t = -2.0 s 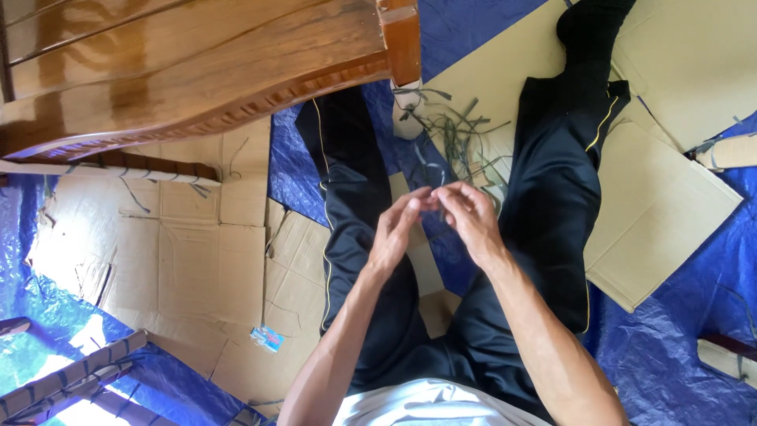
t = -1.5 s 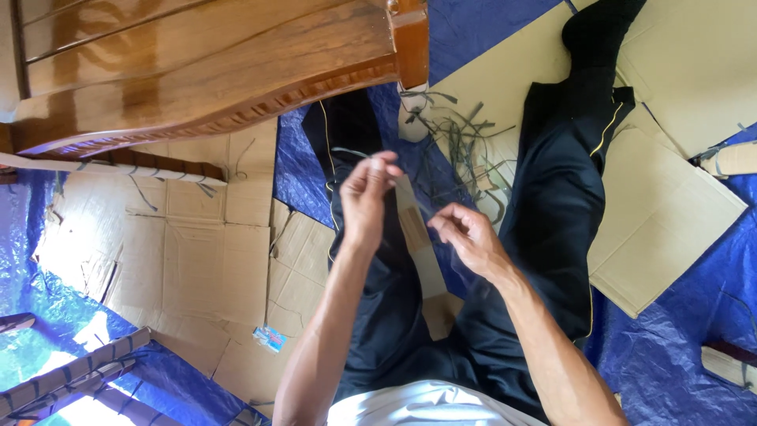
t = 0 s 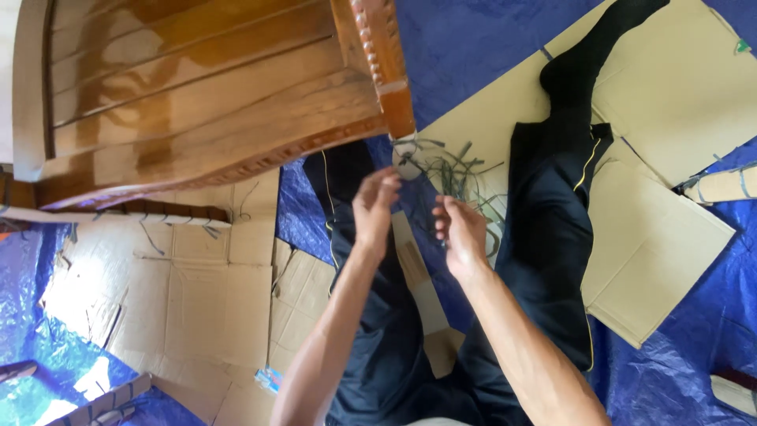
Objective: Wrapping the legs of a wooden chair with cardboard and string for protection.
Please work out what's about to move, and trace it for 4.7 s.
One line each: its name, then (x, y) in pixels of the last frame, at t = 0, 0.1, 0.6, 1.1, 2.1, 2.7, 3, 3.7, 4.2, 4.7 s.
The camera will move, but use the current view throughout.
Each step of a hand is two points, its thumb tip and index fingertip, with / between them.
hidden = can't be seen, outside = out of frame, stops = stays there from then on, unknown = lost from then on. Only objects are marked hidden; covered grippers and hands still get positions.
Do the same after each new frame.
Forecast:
grey plastic string: (426, 199) (423, 185) (415, 144) (412, 162) (397, 174) (396, 159) (399, 160) (412, 152) (399, 152) (399, 154)
left hand: (390, 180)/(392, 171) (380, 169)/(381, 156) (388, 127)/(388, 119) (374, 169)/(373, 165) (399, 197)/(399, 189) (390, 169)/(387, 167) (396, 164)/(402, 173) (356, 150)/(353, 141) (358, 142)/(356, 137) (386, 146)/(384, 140)
right hand: (447, 200)/(437, 201) (440, 192)/(432, 190) (424, 140)/(415, 130) (416, 180)/(415, 173) (408, 182)/(392, 165) (406, 177)/(400, 165) (403, 172)/(407, 167) (442, 148)/(444, 156) (403, 170)/(411, 152) (414, 158)/(412, 161)

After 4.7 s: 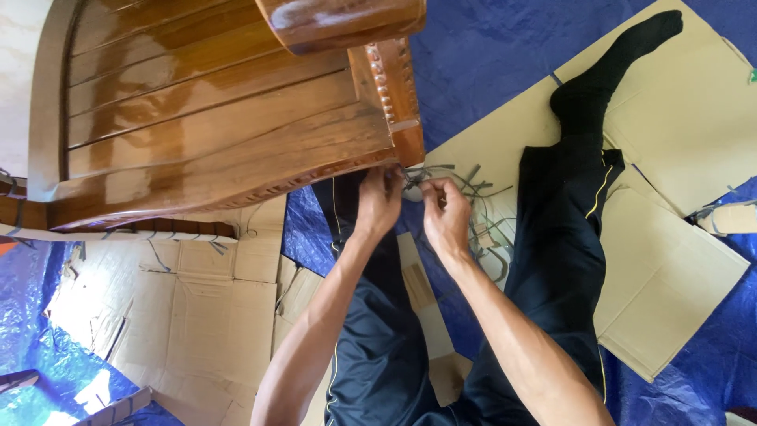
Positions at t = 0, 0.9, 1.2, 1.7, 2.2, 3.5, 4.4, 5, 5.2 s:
left hand: (398, 170)/(396, 163) (403, 182)/(402, 181) (404, 185)/(409, 187) (401, 185)/(405, 182) (402, 186)/(408, 185) (401, 183)/(402, 179) (398, 181)/(400, 180) (396, 175)/(392, 176) (392, 174)/(391, 175)
right hand: (427, 184)/(425, 187) (412, 209)/(405, 207) (412, 207)/(405, 208) (415, 205)/(406, 199) (408, 194)/(405, 193) (416, 184)/(424, 179) (416, 191)/(413, 196) (431, 184)/(425, 192) (417, 185)/(421, 184)

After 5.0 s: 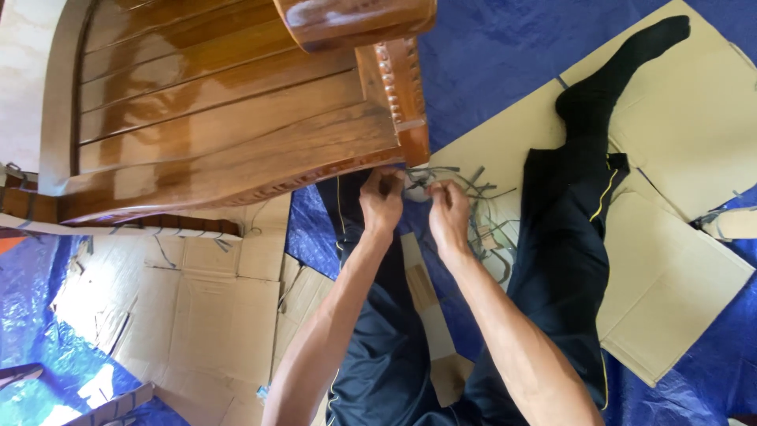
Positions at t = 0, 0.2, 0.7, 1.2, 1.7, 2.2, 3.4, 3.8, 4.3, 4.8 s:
right hand: (436, 184)/(430, 192) (422, 184)/(426, 183) (424, 183)/(419, 187) (424, 184)/(419, 185) (421, 187)/(413, 188) (420, 188)/(414, 188) (413, 185)/(409, 183) (413, 187)/(408, 184) (417, 182)/(408, 184) (463, 194)/(463, 193)

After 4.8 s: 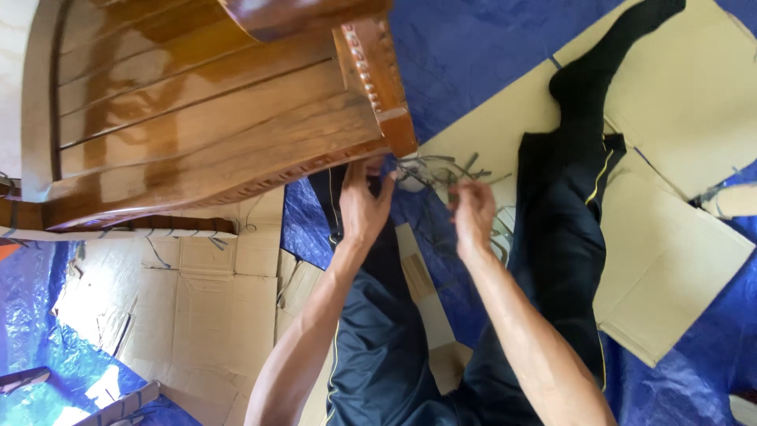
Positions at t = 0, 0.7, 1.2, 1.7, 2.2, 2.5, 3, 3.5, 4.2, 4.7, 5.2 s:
grey plastic string: hidden hidden (445, 267) (445, 270) (450, 279) (455, 272) (475, 311) (518, 223) (414, 178) (403, 181) (386, 180)
left hand: (394, 175)/(379, 161) (392, 221)/(390, 210) (441, 264)/(432, 257) (443, 279)/(443, 269) (437, 271)/(438, 263) (451, 273)/(456, 283) (416, 266)/(423, 269) (392, 250)/(388, 237) (400, 174)/(398, 191) (393, 203)/(360, 183) (363, 190)/(365, 185)
right hand: (462, 185)/(461, 183) (464, 253)/(467, 254) (459, 278)/(458, 278) (449, 288)/(446, 284) (458, 280)/(462, 282) (460, 280)/(459, 288) (518, 356)/(501, 365) (496, 252)/(492, 254) (422, 183)/(421, 182) (408, 178)/(395, 166) (410, 175)/(404, 171)

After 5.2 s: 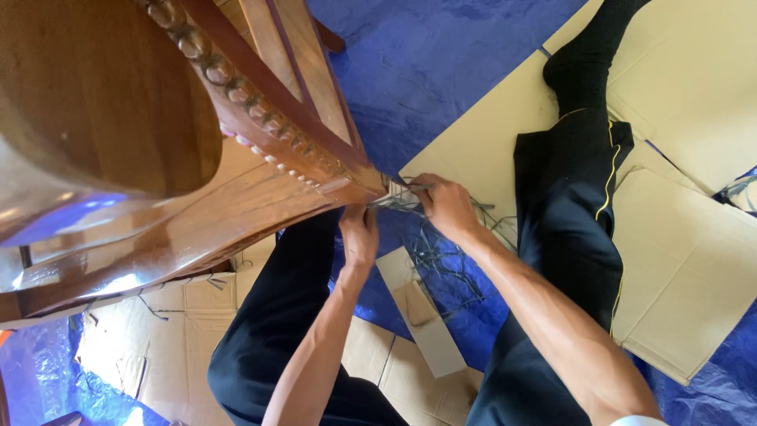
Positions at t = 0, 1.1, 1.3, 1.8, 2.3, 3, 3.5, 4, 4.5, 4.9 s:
grey plastic string: (393, 196) (397, 224) (408, 218) (404, 226) (397, 225) (392, 219) (397, 213) (396, 214) (400, 200) (397, 200)
left hand: (370, 209)/(371, 202) (395, 215)/(395, 215) (394, 218)/(396, 217) (400, 222)/(401, 228) (391, 232)/(397, 232) (379, 238)/(380, 232) (392, 220)/(390, 220) (386, 219)/(389, 221) (366, 200)/(363, 204) (363, 202)/(363, 201)
right hand: (418, 189)/(411, 185) (410, 233)/(406, 237) (419, 235)/(413, 239) (415, 244)/(406, 239) (410, 230)/(406, 225) (408, 237)/(397, 228) (410, 228)/(402, 220) (406, 223)/(404, 218) (439, 190)/(430, 196) (428, 204)/(450, 185)

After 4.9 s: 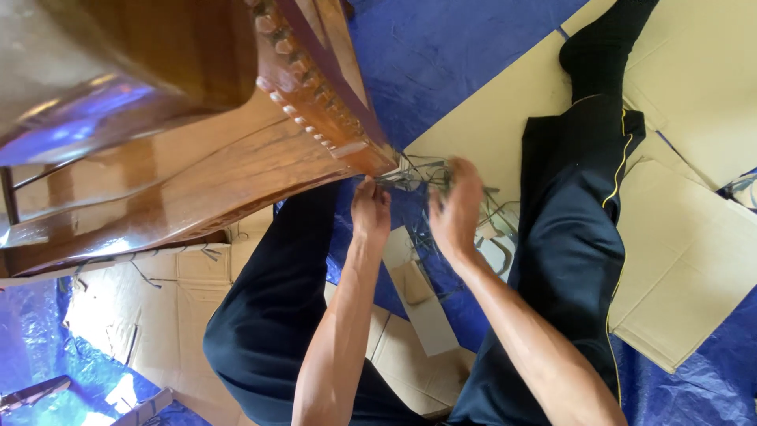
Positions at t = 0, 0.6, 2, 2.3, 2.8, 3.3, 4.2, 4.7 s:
left hand: (368, 180)/(368, 179) (365, 179)/(365, 179) (394, 192)/(396, 186) (394, 194)/(396, 188) (396, 199)/(399, 194) (391, 197)/(395, 190) (394, 192)/(391, 188) (398, 195)/(393, 191)
right hand: (436, 182)/(460, 163) (456, 181)/(485, 164) (417, 194)/(410, 197) (409, 204)/(401, 207) (412, 194)/(411, 195) (408, 201)/(404, 196) (404, 194)/(401, 190) (412, 187)/(403, 191)

